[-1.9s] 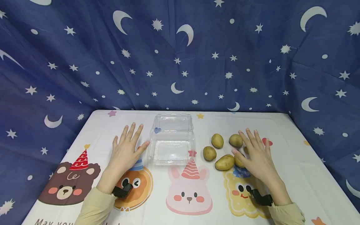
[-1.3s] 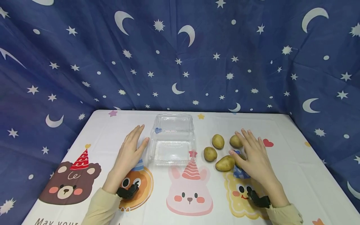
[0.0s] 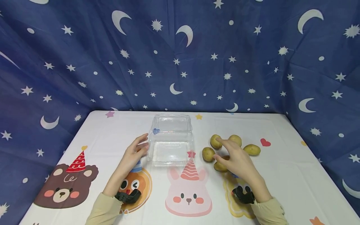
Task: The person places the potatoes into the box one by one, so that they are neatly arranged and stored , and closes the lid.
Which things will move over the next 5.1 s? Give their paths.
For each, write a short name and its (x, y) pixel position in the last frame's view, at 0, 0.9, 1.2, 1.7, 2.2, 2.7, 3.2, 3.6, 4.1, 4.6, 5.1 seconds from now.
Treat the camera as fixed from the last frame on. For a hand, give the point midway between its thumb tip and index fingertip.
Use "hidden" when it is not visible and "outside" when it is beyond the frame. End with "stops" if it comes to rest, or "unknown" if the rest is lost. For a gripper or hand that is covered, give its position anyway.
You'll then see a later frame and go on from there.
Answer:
small yellow potato: (208, 154) (208, 154) (208, 155) (208, 154) (209, 155) (210, 153) (209, 148) (206, 143) (197, 137) (187, 135) (176, 135)
right hand: (215, 148) (206, 154) (206, 154) (206, 154) (207, 155) (208, 154) (207, 149) (205, 144) (195, 138) (185, 137) (175, 136)

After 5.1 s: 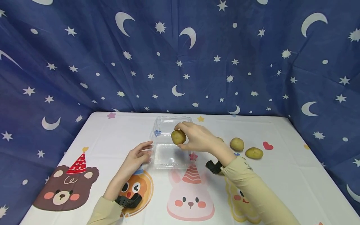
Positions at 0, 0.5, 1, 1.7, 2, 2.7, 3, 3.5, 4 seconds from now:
small yellow potato: (178, 137) (166, 139) (161, 143) (160, 147) stops
right hand: (177, 138) (165, 141) (159, 144) (158, 147) (158, 148) (162, 152) (162, 154) (165, 153) (180, 149)

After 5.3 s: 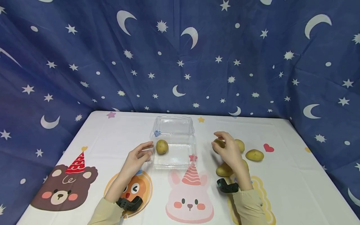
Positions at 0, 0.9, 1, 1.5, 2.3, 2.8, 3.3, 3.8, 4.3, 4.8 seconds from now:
small yellow potato: (219, 145) (218, 146) (218, 145) (218, 146) (219, 145) (215, 143) (207, 143) (197, 140) (187, 140) (178, 143)
right hand: (213, 139) (215, 143) (215, 143) (216, 143) (216, 142) (212, 141) (204, 141) (194, 139) (184, 140) (174, 143)

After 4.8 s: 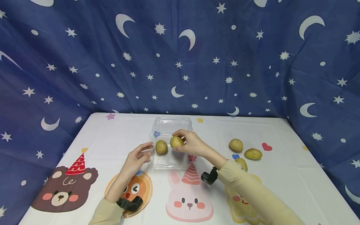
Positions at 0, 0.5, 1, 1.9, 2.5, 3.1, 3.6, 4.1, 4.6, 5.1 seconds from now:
right hand: (173, 143) (169, 144) (168, 146) (172, 147) (172, 147) (174, 147) (182, 146) (196, 147) (216, 143) (229, 141)

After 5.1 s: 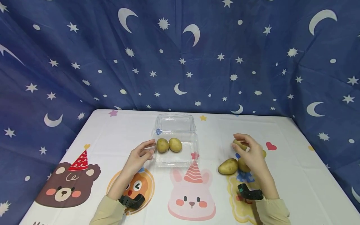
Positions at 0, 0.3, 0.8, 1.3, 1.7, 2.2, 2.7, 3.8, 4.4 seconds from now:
small yellow potato: (240, 144) (240, 144) (240, 144) (240, 144) (239, 145) (239, 144) (239, 144) (234, 139) (227, 136)
right hand: (232, 140) (237, 140) (242, 140) (240, 141) (238, 143) (238, 143) (239, 143) (233, 138) (226, 136)

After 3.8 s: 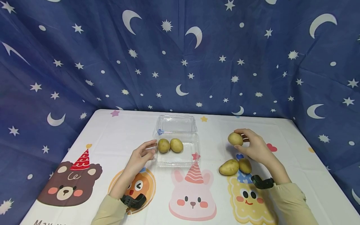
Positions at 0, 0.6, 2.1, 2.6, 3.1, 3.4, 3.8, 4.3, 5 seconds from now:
small yellow potato: (235, 139) (229, 136) (198, 138) (193, 141) (191, 143) (190, 143) stops
right hand: (234, 139) (228, 137) (198, 138) (192, 141) (189, 143) stops

